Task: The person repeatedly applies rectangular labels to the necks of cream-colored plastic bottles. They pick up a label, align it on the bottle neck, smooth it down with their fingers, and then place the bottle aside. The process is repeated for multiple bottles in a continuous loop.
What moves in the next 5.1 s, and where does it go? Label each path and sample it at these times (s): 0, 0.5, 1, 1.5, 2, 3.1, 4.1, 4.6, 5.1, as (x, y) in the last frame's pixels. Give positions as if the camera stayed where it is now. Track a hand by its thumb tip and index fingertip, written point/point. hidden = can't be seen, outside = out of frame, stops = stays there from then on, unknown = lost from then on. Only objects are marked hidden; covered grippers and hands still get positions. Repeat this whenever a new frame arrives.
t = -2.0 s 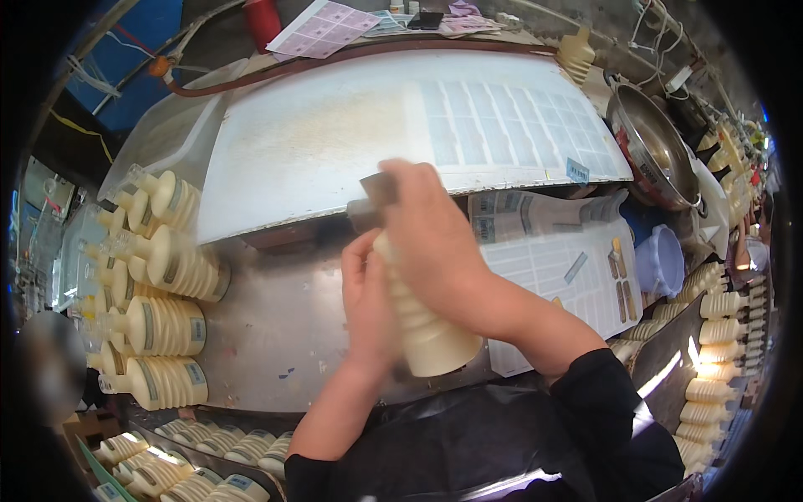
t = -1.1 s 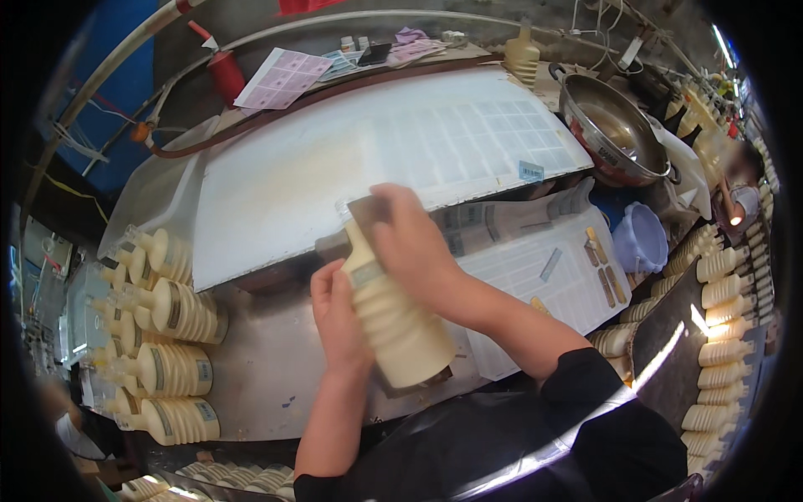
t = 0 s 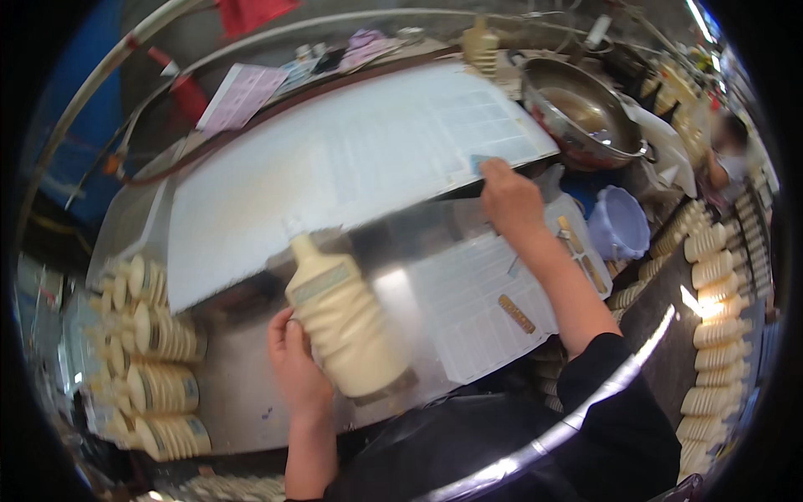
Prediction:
brown flat scraper: (407, 292) (456, 363) (440, 375) (425, 386) (425, 386) (427, 389) stops
blue barcode label: (482, 164) (396, 326) (365, 365) stops
left hand: (289, 321)/(290, 307) (351, 370)/(322, 350) (351, 349)/(321, 336) (360, 362)/(319, 340) (355, 365)/(317, 339) (358, 361)/(319, 338) (360, 361)/(319, 337) unknown
right hand: (492, 185)/(486, 169) (423, 323)/(417, 314) (391, 383)/(382, 372) (387, 354)/(399, 310) (382, 357)/(397, 308) (382, 360)/(388, 322) stops

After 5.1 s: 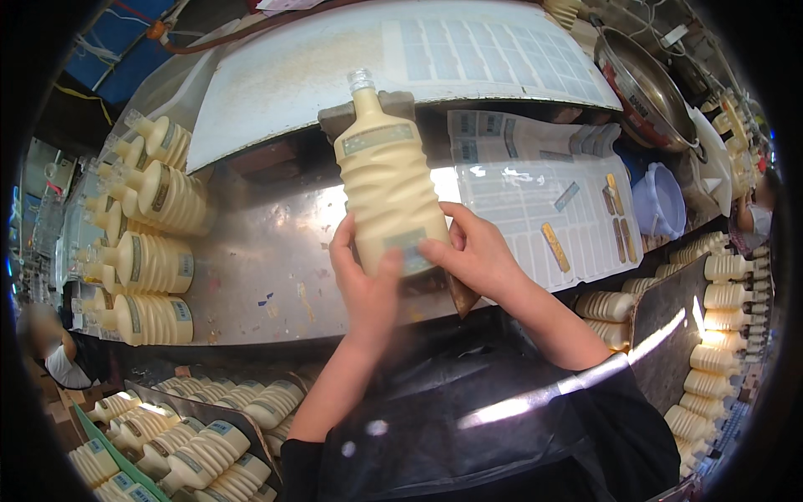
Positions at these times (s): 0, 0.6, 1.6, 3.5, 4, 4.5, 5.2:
brown flat scraper: (463, 294) (464, 239) hidden (447, 226) (432, 239) (439, 240) (420, 191)
left hand: (395, 250)/(351, 217) (413, 262)/(351, 219) (348, 246)/(350, 217) (366, 245)/(350, 217) (393, 237)/(345, 206) (385, 240)/(349, 208) (332, 242)/(352, 223)
right hand: (420, 247)/(432, 213) (457, 203)/(444, 200) (401, 320)/(391, 307) (436, 241)/(444, 219) (437, 233)/(447, 209) (452, 261)/(445, 259) (398, 307)/(374, 296)

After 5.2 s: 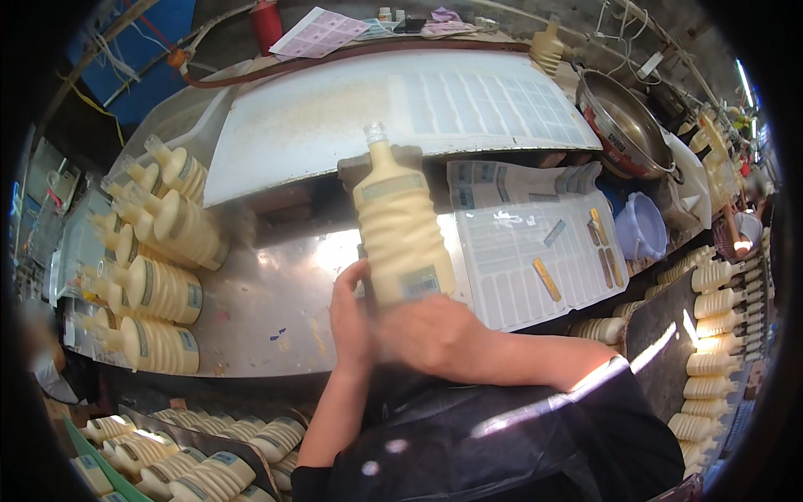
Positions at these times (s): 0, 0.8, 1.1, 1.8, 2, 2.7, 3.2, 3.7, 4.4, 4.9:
brown flat scraper: (428, 233) (408, 189) (434, 212) (545, 307) (547, 338) (530, 343) (511, 349) (479, 286) (442, 247) (451, 238)
gold strip label: (546, 280) (546, 280) (546, 280) (547, 275) (548, 273) (545, 296) (477, 282) (421, 229) (394, 183) (396, 188)
left hand: (344, 280)/(362, 264) (406, 307)/(379, 277) (403, 307)/(378, 276) (408, 300)/(400, 260) (396, 307)/(378, 264) (410, 308)/(388, 274) (461, 291)/(462, 270) (388, 229)/(392, 224) (366, 202)/(356, 207) (358, 203)/(353, 195)
right hand: (409, 337)/(388, 327) (419, 183)/(422, 168) (439, 193)/(441, 189) (536, 260)/(533, 277) (547, 301)/(547, 289) (545, 327)/(545, 315) (480, 292)/(462, 280) (435, 231)/(429, 246) (416, 191)/(420, 199) (423, 183)/(421, 180)

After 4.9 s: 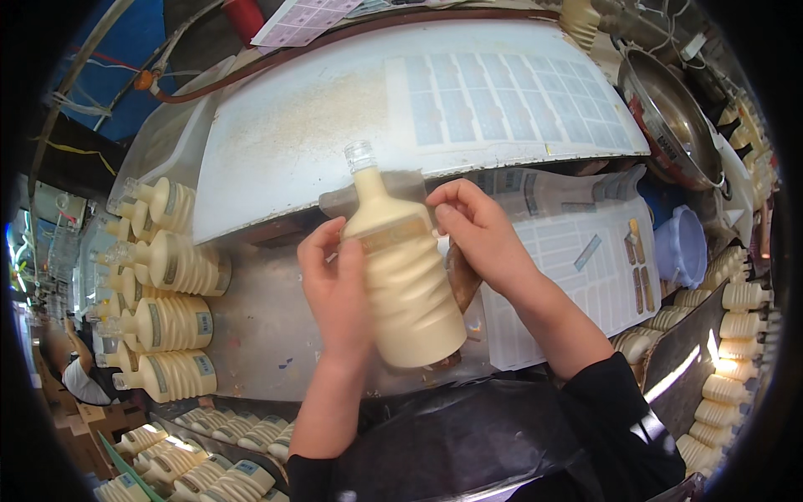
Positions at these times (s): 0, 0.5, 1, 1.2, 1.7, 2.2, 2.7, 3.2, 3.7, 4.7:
brown flat scraper: (463, 279) (450, 287) (464, 277) (449, 287) (448, 288) (460, 278) (453, 284) (454, 283) (402, 208) (459, 286)
left hand: (351, 242)/(345, 229) (376, 233)/(354, 221) (370, 231)/(353, 218) (364, 230)/(350, 216) stops
right hand: (430, 210)/(429, 204) (405, 225)/(416, 208) (419, 211)/(410, 201) (408, 220)/(404, 207) (405, 224)/(407, 207) (414, 208)/(404, 201) (412, 215)/(404, 209) (413, 212)/(404, 206) (414, 213)/(418, 180) (427, 217)/(425, 200)

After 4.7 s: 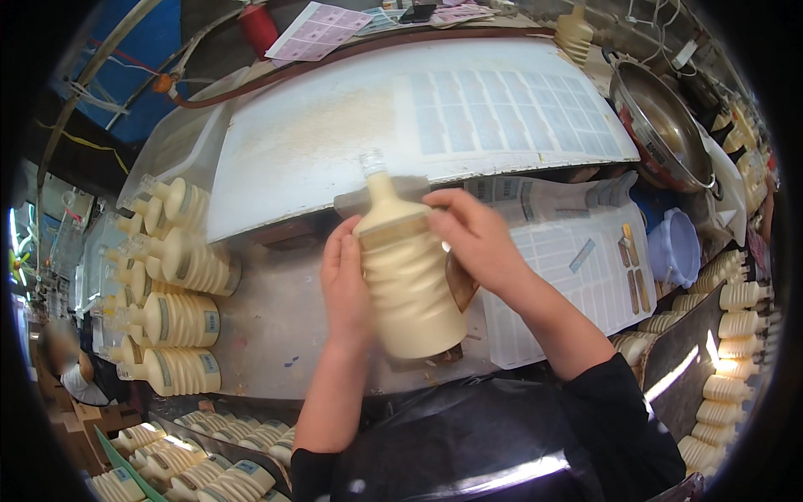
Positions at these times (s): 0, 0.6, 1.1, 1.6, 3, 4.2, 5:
brown flat scraper: (460, 284) (450, 286) (449, 285) (465, 279) (463, 245) (365, 188) (394, 184)
left hand: (346, 234)/(360, 218) (365, 226)/(366, 217) (349, 225)/(363, 215) (331, 233)/(365, 220) (328, 227)/(364, 216) (427, 274)/(373, 233) (412, 263)/(359, 226)
right hand: (431, 218)/(429, 205) (405, 226)/(421, 213) (405, 224)/(421, 211) (424, 217)/(420, 206) (451, 197)/(434, 195) (382, 197)/(376, 165) (402, 188)/(399, 159)

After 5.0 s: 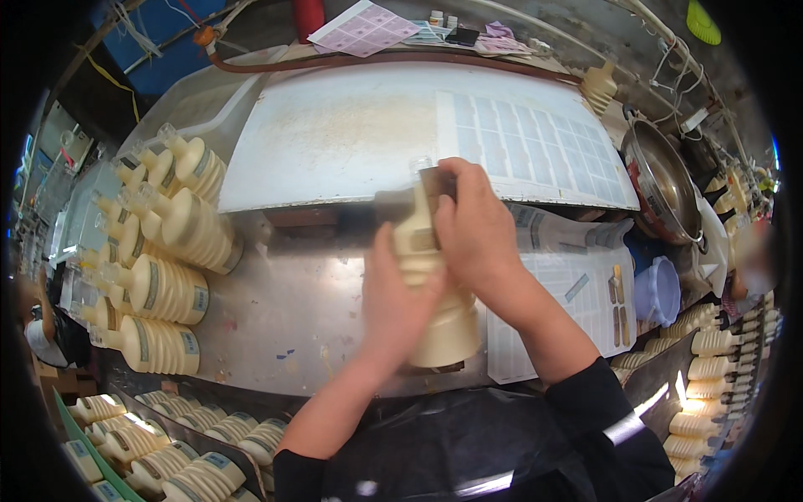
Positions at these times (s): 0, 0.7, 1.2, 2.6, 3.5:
brown flat scraper: (437, 190) (433, 193) (466, 195) (449, 196) (413, 185)
left hand: (438, 268)/(388, 224) (444, 299)/(405, 232) (440, 303)/(377, 236) (458, 300)/(407, 227) (445, 292)/(396, 232)
right hand: (445, 195)/(445, 168) (444, 204)/(447, 169) (473, 201)/(478, 167) (458, 200)/(462, 167) (421, 203)/(428, 177)

